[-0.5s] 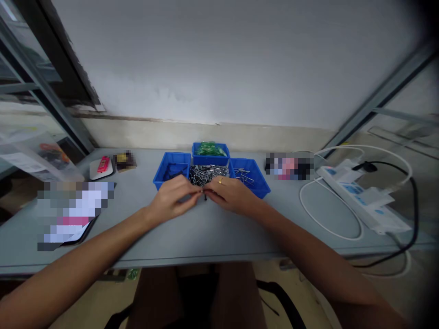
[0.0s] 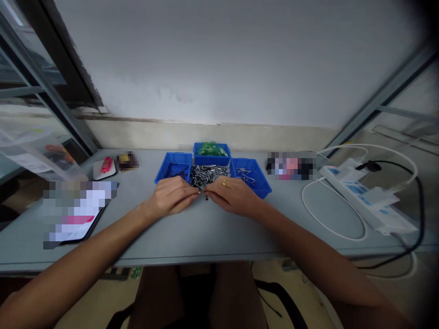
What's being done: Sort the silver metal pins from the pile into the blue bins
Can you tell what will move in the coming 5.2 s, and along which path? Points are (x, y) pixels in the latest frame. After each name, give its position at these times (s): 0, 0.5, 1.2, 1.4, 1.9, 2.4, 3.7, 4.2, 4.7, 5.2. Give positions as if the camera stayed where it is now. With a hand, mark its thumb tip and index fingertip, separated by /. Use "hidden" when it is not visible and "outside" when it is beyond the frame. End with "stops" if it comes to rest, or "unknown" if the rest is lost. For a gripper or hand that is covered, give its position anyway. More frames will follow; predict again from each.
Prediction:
silver metal pin: (202, 190) (207, 185) (206, 185) (206, 181) (206, 179) (205, 181) hidden hidden (208, 185) (207, 182)
left hand: (192, 197)/(198, 194) (202, 188)/(204, 187) (204, 188)/(206, 185) (202, 186)/(204, 184) (199, 183)/(201, 183) (196, 182)/(197, 182) (202, 205)/(203, 202) (203, 203)/(205, 201) (203, 192)/(204, 191) (199, 183)/(202, 182)
right hand: (210, 194)/(205, 192) (215, 186)/(210, 184) (208, 190)/(207, 190) (212, 184)/(207, 177) (214, 181)/(211, 180) (216, 180)/(213, 181) (215, 197)/(217, 195) (220, 185)/(220, 187) (218, 184)/(212, 186) (215, 185)/(212, 181)

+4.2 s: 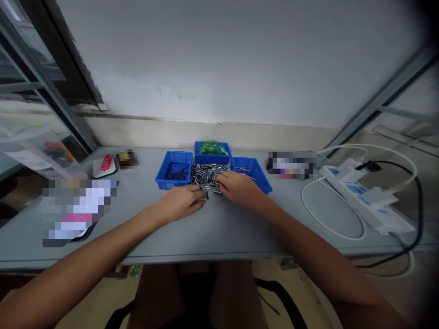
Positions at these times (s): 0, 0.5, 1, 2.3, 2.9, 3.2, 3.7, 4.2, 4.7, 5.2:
left hand: (203, 202)/(206, 200) (203, 191)/(204, 190) (200, 182)/(202, 181) (197, 180)/(202, 177) (202, 185)/(204, 181) (202, 185)/(203, 183) (204, 189)/(207, 180) (200, 188)/(203, 185) (203, 187)/(205, 184) (201, 185)/(206, 182)
right hand: (221, 184)/(220, 186) (218, 183)/(213, 185) (216, 184)/(213, 180) (206, 207)/(204, 203) (211, 187)/(208, 184) (213, 184)/(212, 183) (212, 184)/(211, 184) (211, 186)/(208, 181) (212, 186)/(210, 185) (213, 185)/(210, 186)

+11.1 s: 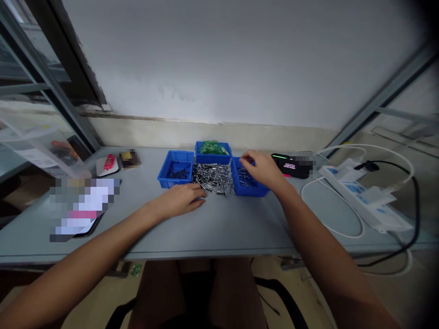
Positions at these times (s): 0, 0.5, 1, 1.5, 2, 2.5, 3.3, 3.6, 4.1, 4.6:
right hand: (242, 160)/(241, 162) (273, 149)/(272, 148) (212, 196)/(211, 195) (273, 155)/(271, 151) (296, 169)/(312, 158) (302, 174)/(311, 161) stops

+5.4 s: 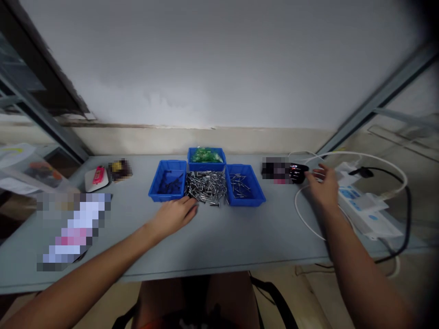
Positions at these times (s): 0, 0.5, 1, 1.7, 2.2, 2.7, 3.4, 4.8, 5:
left hand: (195, 209)/(195, 206) (194, 207)/(193, 204) (191, 214)/(190, 210) (186, 217)/(191, 214) (186, 223)/(193, 215) (187, 220)/(190, 213) (180, 213)/(182, 218) (184, 217)/(185, 213) (185, 215)/(185, 212)
right hand: (304, 171)/(316, 162) (229, 224)/(220, 215) (213, 205)/(209, 202) (188, 215)/(185, 212) (186, 216)/(191, 199) (189, 212)/(189, 204) (193, 208)/(193, 216) (187, 217)/(184, 215) (192, 211)/(187, 209)

